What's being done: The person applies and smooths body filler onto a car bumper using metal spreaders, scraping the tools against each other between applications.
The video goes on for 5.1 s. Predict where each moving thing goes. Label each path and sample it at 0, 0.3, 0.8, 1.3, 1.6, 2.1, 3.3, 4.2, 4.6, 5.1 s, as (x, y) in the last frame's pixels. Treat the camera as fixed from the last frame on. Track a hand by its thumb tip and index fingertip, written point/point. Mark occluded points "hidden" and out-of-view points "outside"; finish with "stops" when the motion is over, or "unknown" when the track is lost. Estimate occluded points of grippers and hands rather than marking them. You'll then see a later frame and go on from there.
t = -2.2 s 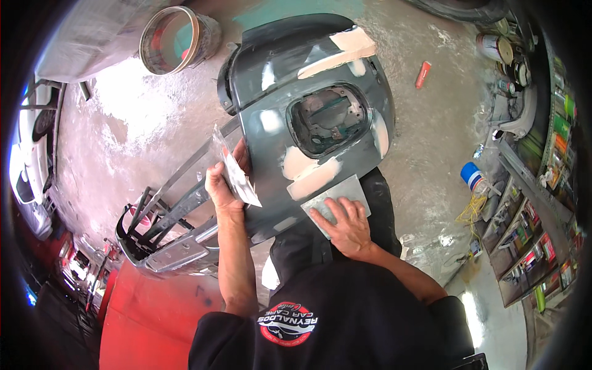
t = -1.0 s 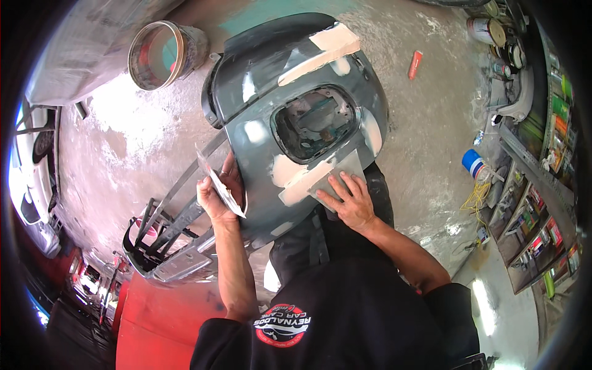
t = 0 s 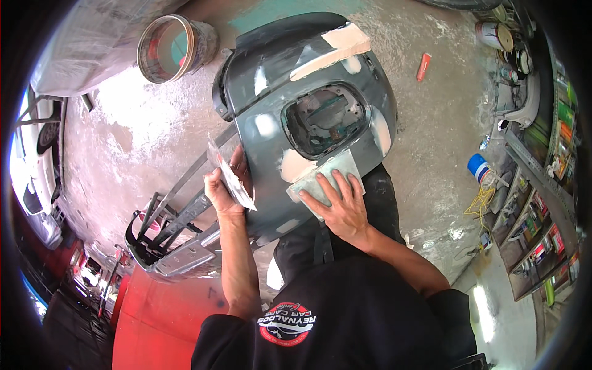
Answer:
metal spreader with filler smears: (230, 176) (231, 175) (229, 176) (232, 178) (240, 198) (264, 260) (379, 202) (374, 203) (375, 202) (378, 219)
plain metal spreader: (325, 182) (324, 185) (336, 205) (414, 176) (387, 171) (361, 195) (286, 129) (287, 131) (282, 122) (409, 72)
left hand: (214, 168)/(224, 144) (215, 167)/(227, 156) (214, 167)/(227, 141) (213, 178)/(219, 145) (229, 205)/(223, 184) (248, 259)/(240, 225) (367, 212)/(362, 186) (361, 209)/(358, 188) (360, 214)/(354, 179) (368, 226)/(361, 204)
right hand: (322, 202)/(303, 190) (324, 206)/(305, 196) (339, 221)/(317, 210) (415, 170)/(421, 156) (384, 194)/(383, 168) (389, 199)/(349, 194) (295, 128)/(274, 129) (294, 128)/(271, 123) (291, 120)/(270, 114) (428, 84)/(407, 54)

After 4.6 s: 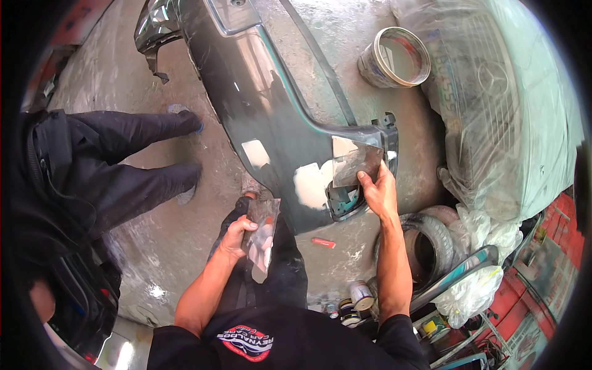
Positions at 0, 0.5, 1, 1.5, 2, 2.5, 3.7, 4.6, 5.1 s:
metal spreader with filler smears: (261, 236) (240, 243) (296, 256) (315, 253) (292, 244) (206, 208) (356, 104) (370, 99) (368, 104)
plain metal spreader: (356, 161) (373, 246) (339, 277) (319, 269) (279, 280) (280, 268) (236, 217) (253, 176) (244, 179)
left hand: (251, 225)/(270, 208) (234, 236)/(244, 219) (295, 252)/(298, 242) (320, 249)/(317, 238) (296, 244)/(292, 228) (210, 197)/(212, 195) (342, 103)/(351, 97) (354, 100)/(363, 95) (350, 102)/(362, 98)
right hand: (360, 171)/(364, 154) (371, 259)/(383, 244) (334, 288)/(345, 273) (315, 287)/(323, 269) (277, 289)/(281, 273) (278, 272)/(290, 263) (217, 213)/(247, 212) (230, 178)/(256, 165) (220, 179)/(250, 168)

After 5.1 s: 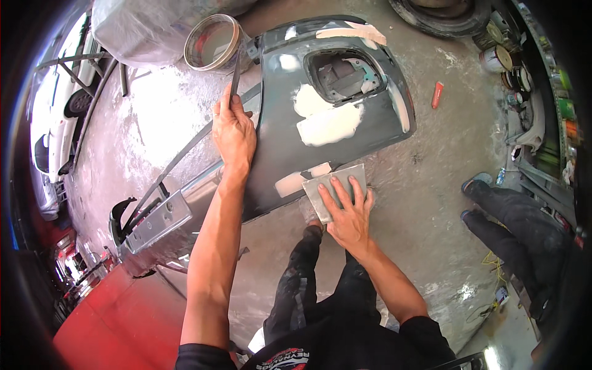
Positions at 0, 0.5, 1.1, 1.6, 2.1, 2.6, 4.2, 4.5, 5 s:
plain metal spreader: (335, 191) (336, 180) (331, 190) (328, 192) (339, 180) (336, 182) (351, 200) (335, 178) (334, 190)
right hand: (335, 216)/(320, 187) (332, 204)/(320, 173) (334, 214)/(315, 186) (325, 215)/(311, 186) (339, 204)/(324, 174) (335, 207)/(320, 178) (346, 225)/(336, 195) (336, 204)/(326, 171) (335, 213)/(326, 182)

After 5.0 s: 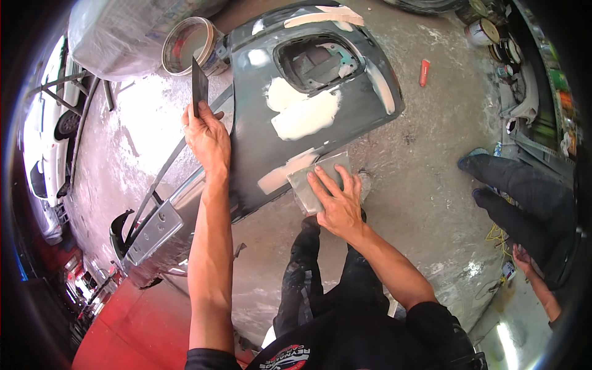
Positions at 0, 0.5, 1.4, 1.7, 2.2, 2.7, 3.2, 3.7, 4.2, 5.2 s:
plain metal spreader: (321, 181) (310, 179) (313, 192) (325, 191) (317, 171) (321, 188) (296, 187) (298, 190) (308, 207) (301, 197)
right hand: (325, 205)/(311, 175) (316, 205)/(294, 179) (319, 212)/(296, 193) (326, 213)/(307, 189) (318, 199)/(299, 169) (326, 211)/(305, 187) (305, 210)/(277, 188) (303, 205)/(276, 190) (310, 228)/(285, 205) (307, 216)/(278, 199)

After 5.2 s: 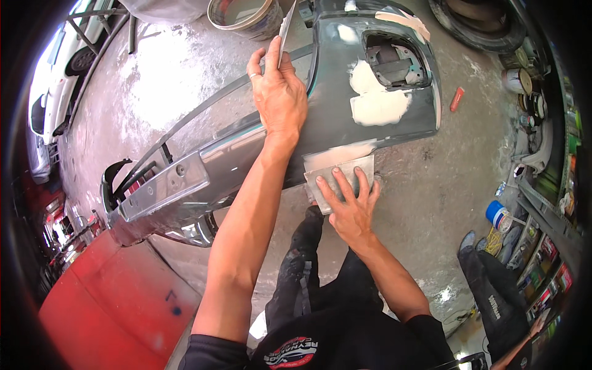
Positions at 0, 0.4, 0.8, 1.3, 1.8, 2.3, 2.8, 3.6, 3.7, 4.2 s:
metal spreader with filler smears: (286, 31) (280, 29) (283, 28) (278, 37) (276, 35) (277, 35) (275, 35) (269, 36) stops
plain metal spreader: (340, 183) (351, 192) (354, 165) (349, 180) (350, 175) (334, 167) (338, 189) (353, 163) (353, 165) (349, 189)
left hand: (286, 54)/(279, 38) (282, 52)/(276, 37) (282, 52)/(278, 38) (280, 51)/(278, 46) (278, 50)/(275, 46) (279, 52)/(273, 40) (276, 50)/(275, 48) (274, 51)/(269, 39) stops
right hand: (339, 203)/(319, 180) (347, 212)/(331, 185) (354, 190)/(334, 160) (346, 199)/(332, 178) (347, 200)/(331, 170) (333, 196)/(314, 166) (338, 211)/(320, 188) (352, 188)/(337, 158) (352, 190)/(336, 161) (343, 215)/(336, 186)

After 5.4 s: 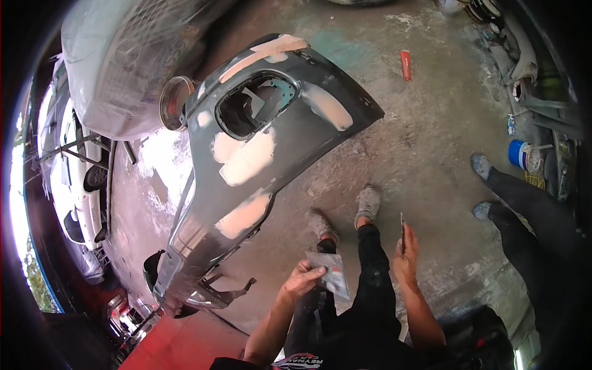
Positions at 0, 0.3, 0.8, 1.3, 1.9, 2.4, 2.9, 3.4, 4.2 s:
metal spreader with filler smears: (329, 274) (311, 257) (310, 230) (307, 225) (297, 225) (301, 224) stops
plain metal spreader: (403, 233) (382, 202) (332, 171) (332, 168) (330, 168) (347, 169) (340, 160) (347, 152) (345, 157)
left hand: (318, 267)/(325, 259) (305, 253)/(306, 254) (300, 229)/(299, 223) (291, 225)/(293, 217) (285, 226)/(289, 219) (288, 224)/(290, 216) (290, 218)/(291, 211) (284, 215)/(287, 211) (285, 214)/(289, 212)
right hand: (398, 241)/(403, 223) (379, 223)/(373, 199) (337, 194)/(315, 175) (337, 188)/(314, 172) (337, 196)/(312, 171) (345, 197)/(330, 171) (347, 180)/(325, 164) (356, 179)/(334, 156) (354, 185)/(332, 159)

